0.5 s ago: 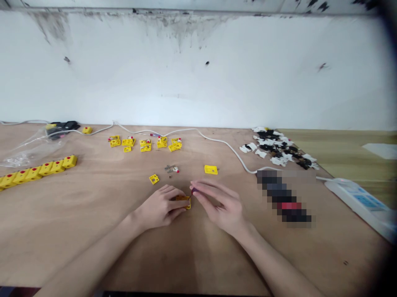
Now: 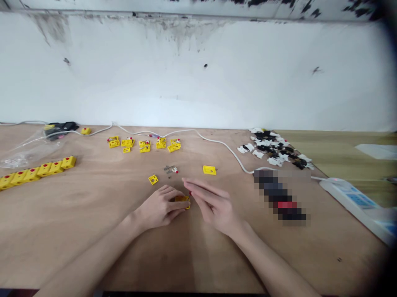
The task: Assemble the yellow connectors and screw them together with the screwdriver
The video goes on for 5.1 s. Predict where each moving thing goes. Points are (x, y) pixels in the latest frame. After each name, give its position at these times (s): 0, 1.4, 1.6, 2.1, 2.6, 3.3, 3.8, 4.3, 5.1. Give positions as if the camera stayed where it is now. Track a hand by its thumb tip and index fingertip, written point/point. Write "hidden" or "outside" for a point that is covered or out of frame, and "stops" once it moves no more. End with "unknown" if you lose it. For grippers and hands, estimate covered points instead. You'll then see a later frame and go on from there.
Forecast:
purple and red screwdriver: (190, 193) (190, 186) (190, 185) (191, 186) (192, 189) (192, 188) (194, 186) (181, 158) (180, 156)
right hand: (195, 195)/(185, 186) (192, 185)/(182, 174) (191, 186)/(181, 174) (193, 186)/(182, 174) (197, 186)/(183, 175) (194, 187)/(182, 180) (192, 182)/(190, 173) (180, 155)/(182, 151) (180, 152)/(183, 151)

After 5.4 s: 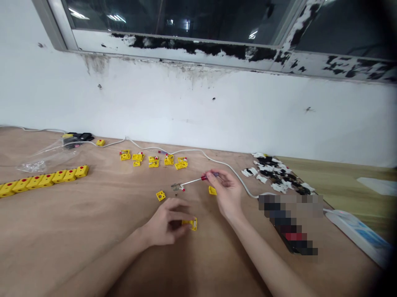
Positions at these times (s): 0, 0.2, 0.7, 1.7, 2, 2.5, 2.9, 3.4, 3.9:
purple and red screwdriver: (203, 178) (212, 191) (208, 200) (206, 206) (206, 205) (206, 207) (208, 209) (206, 209) (208, 213)
left hand: (189, 224)/(193, 221) (183, 207)/(182, 205) (186, 211)/(185, 214) (184, 212)/(185, 216) (184, 211)/(185, 213) (189, 224)/(191, 212) (193, 230)/(195, 219) stops
right hand: (208, 175)/(211, 172) (218, 187)/(220, 184) (212, 196)/(213, 191) (212, 204)/(209, 199) (213, 204)/(210, 199) (209, 211)/(210, 199) (209, 210)/(210, 197) (209, 210)/(207, 196) (209, 213)/(204, 202)

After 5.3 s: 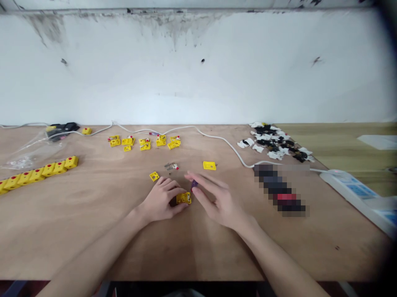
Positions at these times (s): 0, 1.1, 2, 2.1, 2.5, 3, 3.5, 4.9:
purple and red screwdriver: (194, 186) (193, 184) (209, 211) (203, 213) (205, 199) (196, 189) (187, 198) (186, 200)
yellow connector housing: (184, 198) (184, 199) (183, 195) (181, 195) (168, 180) (164, 179) (159, 185) (165, 190)
left hand: (187, 205)/(188, 195) (188, 205)/(189, 193) (185, 201)/(187, 192) (184, 200)/(186, 192) (177, 181)/(169, 178) (163, 169)/(169, 171) (162, 177)/(168, 185) (166, 180)/(171, 190)
right hand: (195, 190)/(186, 178) (195, 185)/(188, 171) (231, 218)/(211, 208) (223, 220)/(206, 209) (207, 202)/(203, 199) (199, 193)/(191, 187) (191, 203)/(182, 195) (191, 206)/(182, 197)

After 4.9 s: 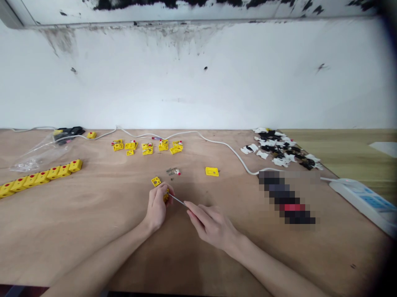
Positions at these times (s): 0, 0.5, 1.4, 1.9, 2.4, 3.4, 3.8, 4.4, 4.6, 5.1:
purple and red screwdriver: (187, 207) (189, 206) (191, 207) (186, 207) (191, 207) (196, 204) (193, 196) (210, 171) (231, 168) hidden
yellow connector housing: (166, 196) (165, 195) hidden hidden hidden (168, 193) (179, 199) (185, 191) stops
left hand: (167, 186)/(172, 196) (165, 185)/(171, 196) (166, 188)/(171, 200) (169, 189)/(172, 202) (172, 188)/(173, 201) (163, 175)/(178, 184) (173, 184)/(178, 181) (169, 185)/(173, 178) (169, 183)/(171, 176) (168, 179)/(172, 168)
right hand: (192, 214)/(183, 204) (189, 205)/(184, 209) (192, 205)/(179, 216) (193, 214)/(184, 210) (190, 206)/(186, 215) (188, 204)/(185, 196) (186, 197)/(188, 206) (209, 175)/(210, 170) (223, 167)/(221, 171) (188, 199)/(189, 191)

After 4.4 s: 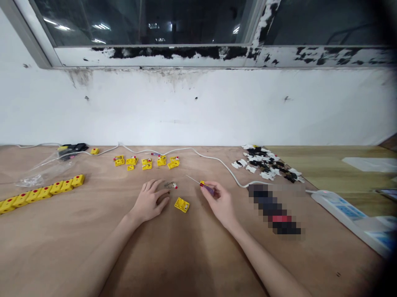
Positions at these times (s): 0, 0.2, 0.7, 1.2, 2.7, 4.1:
purple and red screwdriver: (203, 185) (221, 182) hidden hidden (196, 192) (196, 192)
yellow connector housing: (182, 205) (182, 205) (181, 206) (182, 215) (182, 215) (185, 212)
small red and white button part: (175, 186) (175, 186) (175, 186) (175, 194) (186, 207) (195, 200)
left hand: (167, 198)/(171, 192) (166, 197)/(169, 190) (165, 193)/(169, 182) (173, 194)/(174, 191) (185, 209)/(188, 199) (178, 219)/(188, 198)
right hand: (202, 188)/(203, 184) (214, 181)/(213, 184) (185, 212)/(185, 204) (195, 202)/(189, 202) (189, 207)/(183, 208) (194, 200)/(193, 198)

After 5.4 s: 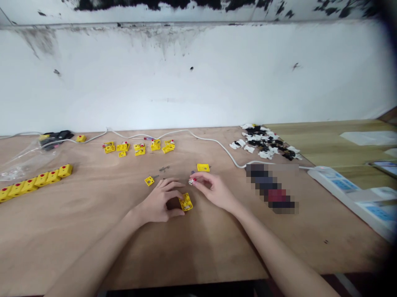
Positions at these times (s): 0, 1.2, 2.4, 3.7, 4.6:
small red and white button part: (192, 181) (188, 191) (183, 198) stops
left hand: (183, 214)/(186, 202) (181, 201)/(183, 182) (180, 205)/(185, 183) (162, 180)/(163, 175) (172, 186)/(175, 187)
right hand: (193, 182)/(190, 179) (186, 193)/(184, 192) (184, 198)/(180, 198) (200, 177)/(193, 173) (199, 169)/(200, 162)

